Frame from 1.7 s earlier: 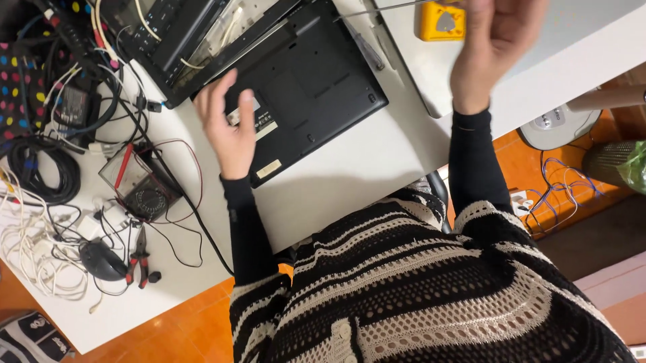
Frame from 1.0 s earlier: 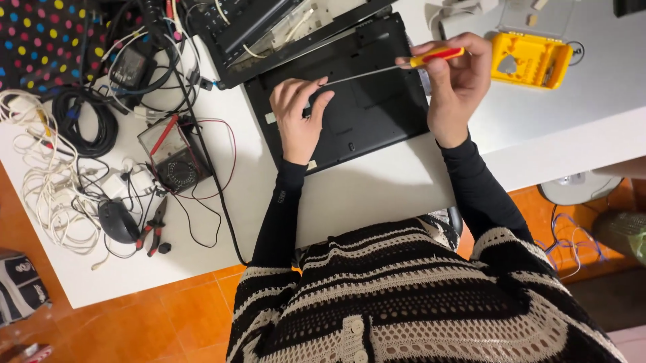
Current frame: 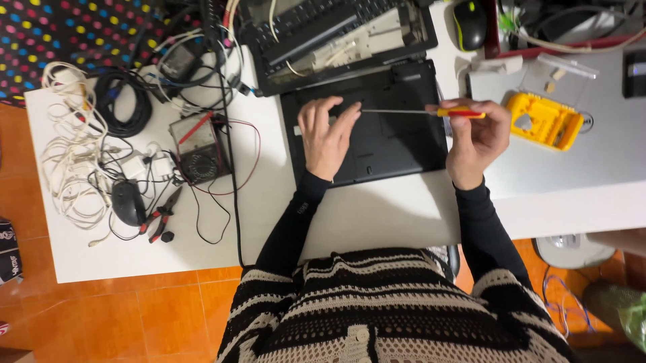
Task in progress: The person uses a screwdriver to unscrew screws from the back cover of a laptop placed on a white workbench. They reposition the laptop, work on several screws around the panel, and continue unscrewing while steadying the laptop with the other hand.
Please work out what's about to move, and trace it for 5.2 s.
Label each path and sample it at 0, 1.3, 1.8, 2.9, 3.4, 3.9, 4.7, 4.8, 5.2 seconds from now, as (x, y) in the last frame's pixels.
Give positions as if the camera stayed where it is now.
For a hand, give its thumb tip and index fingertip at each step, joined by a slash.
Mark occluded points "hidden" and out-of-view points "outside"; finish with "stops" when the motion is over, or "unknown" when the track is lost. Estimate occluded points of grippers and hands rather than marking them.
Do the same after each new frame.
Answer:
yellow and red screwdriver: (440, 112) (455, 108) (453, 109) (451, 114) (449, 110) (450, 111) (465, 107) (466, 105) (482, 101)
left hand: (356, 115)/(356, 103) (358, 122)/(359, 112) (361, 122)/(362, 113) (361, 125)/(360, 120) (362, 127)/(360, 122) (364, 127)/(361, 121) (279, 99)/(279, 86) (278, 100)/(278, 87) (239, 117)/(257, 87)
right hand: (458, 115)/(473, 107) (475, 107)/(493, 96) (473, 107)/(490, 94) (467, 112)/(487, 100) (465, 113)/(493, 83) (461, 113)/(489, 90) (479, 107)/(514, 88) (480, 104)/(518, 86) (495, 103)/(542, 84)

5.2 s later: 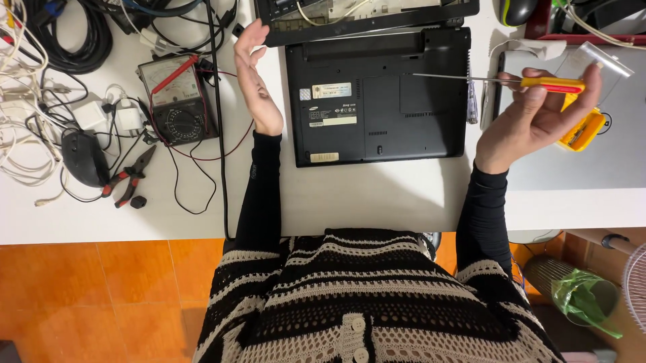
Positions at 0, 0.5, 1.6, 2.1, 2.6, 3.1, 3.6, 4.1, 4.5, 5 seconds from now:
yellow and red screwdriver: (523, 82) (528, 82) (590, 78) (568, 70) (563, 73) (554, 80) (554, 83) (536, 83) (515, 75) (515, 40)
left hand: (237, 64)/(260, 25) (212, 69)/(244, 25) (280, 40)/(270, 20) (283, 41)/(279, 25) (297, 52)/(299, 36) stops
right hand: (539, 88)/(596, 72) (545, 89)/(603, 80) (603, 88)/outside (581, 82)/outside (575, 80)/(633, 68) (567, 85)/(622, 66) (560, 91)/(614, 70) (538, 87)/(582, 71) (506, 76)/(550, 58) (516, 39)/(544, 9)

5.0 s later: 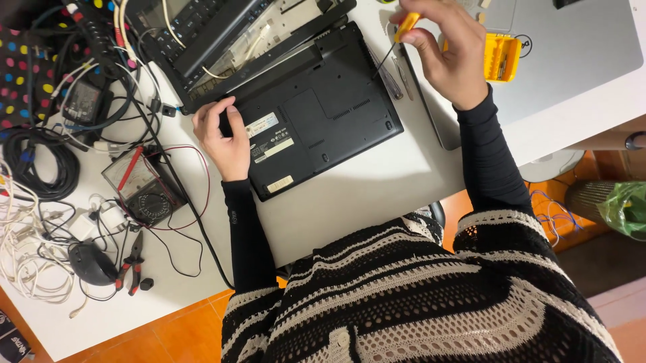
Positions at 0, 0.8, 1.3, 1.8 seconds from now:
yellow and red screwdriver: (399, 36) (408, 57) (408, 64) (404, 64)
right hand: (401, 35)/(408, 3) (412, 55)/(422, 26) (403, 65)/(420, 40) (402, 64)/(416, 41)

